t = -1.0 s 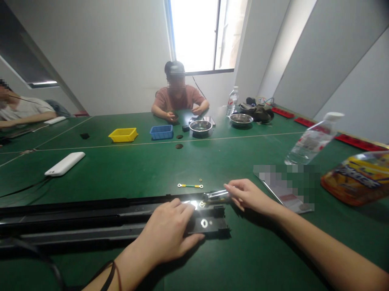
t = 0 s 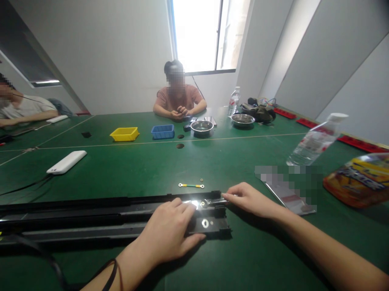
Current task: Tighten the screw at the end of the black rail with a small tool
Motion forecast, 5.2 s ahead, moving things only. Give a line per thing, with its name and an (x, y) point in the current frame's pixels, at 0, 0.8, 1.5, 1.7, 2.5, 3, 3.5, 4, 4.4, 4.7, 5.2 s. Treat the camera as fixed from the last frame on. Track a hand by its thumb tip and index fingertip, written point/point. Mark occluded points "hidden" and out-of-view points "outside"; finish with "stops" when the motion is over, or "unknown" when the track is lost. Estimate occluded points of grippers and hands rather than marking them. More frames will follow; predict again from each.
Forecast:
right hand: (221, 197)/(230, 208) (222, 204)/(234, 219) (226, 193)/(232, 202) (224, 196)/(230, 204) (222, 198)/(228, 206) (220, 205)/(232, 214) (223, 204)/(231, 215) (223, 204)/(232, 215) (229, 192)/(235, 203) (224, 190)/(233, 201) (222, 189)/(231, 199)

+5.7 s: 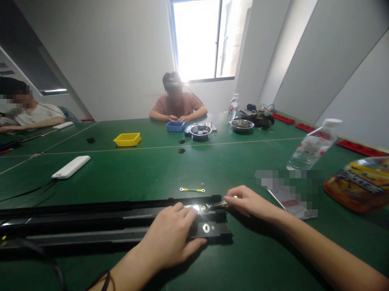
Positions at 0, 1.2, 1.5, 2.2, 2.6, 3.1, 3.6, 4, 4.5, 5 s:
right hand: (222, 199)/(230, 209) (226, 208)/(234, 223) (227, 202)/(232, 213) (223, 198)/(231, 209) (222, 203)/(230, 215) (225, 208)/(234, 223) (225, 195)/(235, 206) (222, 195)/(233, 207) (221, 198)/(229, 210) (222, 206)/(233, 221)

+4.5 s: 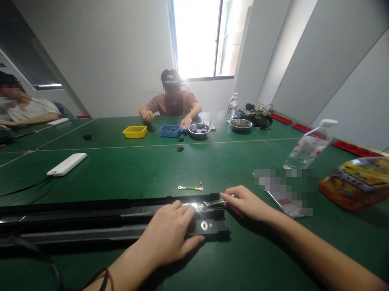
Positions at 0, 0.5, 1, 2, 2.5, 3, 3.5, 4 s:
right hand: (219, 196)/(227, 208) (220, 204)/(231, 219) (222, 205)/(233, 220) (223, 190)/(233, 202) (221, 192)/(229, 204) (219, 201)/(229, 211) (221, 205)/(232, 221) (222, 202)/(232, 213)

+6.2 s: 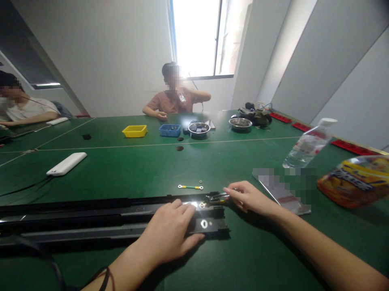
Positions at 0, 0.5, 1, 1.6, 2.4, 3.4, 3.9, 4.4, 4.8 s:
small silver wrench: (221, 196) (218, 199) (217, 204) (219, 206) (222, 196) (218, 201) (218, 205) (220, 206) (222, 203)
right hand: (224, 191)/(230, 201) (220, 192)/(228, 204) (219, 203)/(231, 216) (221, 204)/(232, 219) (224, 190)/(230, 202) (219, 197)/(226, 209) (220, 204)/(231, 219) (221, 204)/(233, 221) (224, 200)/(232, 211)

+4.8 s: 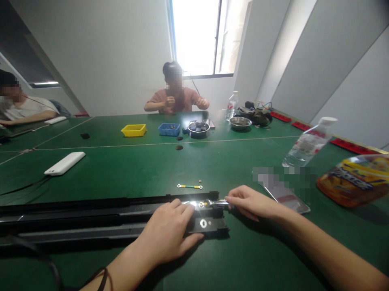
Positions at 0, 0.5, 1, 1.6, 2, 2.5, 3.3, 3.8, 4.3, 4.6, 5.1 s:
right hand: (223, 199)/(231, 210) (220, 190)/(229, 202) (220, 190)/(228, 202) (218, 195)/(225, 206) (218, 202)/(228, 218) (221, 202)/(230, 216) (218, 192)/(226, 200) (219, 204)/(231, 216) (221, 205)/(232, 217) (223, 199)/(232, 208) (220, 193)/(228, 204)

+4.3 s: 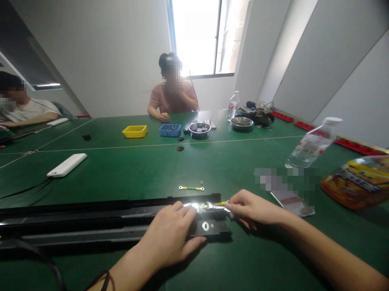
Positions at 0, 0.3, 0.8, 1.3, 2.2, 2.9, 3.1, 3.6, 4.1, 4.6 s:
small silver wrench: (220, 208) (223, 203) (220, 199) (219, 200) (221, 210) (220, 209) (220, 208) (221, 200) stops
right hand: (223, 208)/(235, 220) (226, 201)/(234, 210) (223, 195)/(230, 206) (222, 194)/(230, 206) (222, 206)/(233, 220) (223, 207)/(232, 222) (225, 205)/(232, 218) (223, 197)/(231, 207) stops

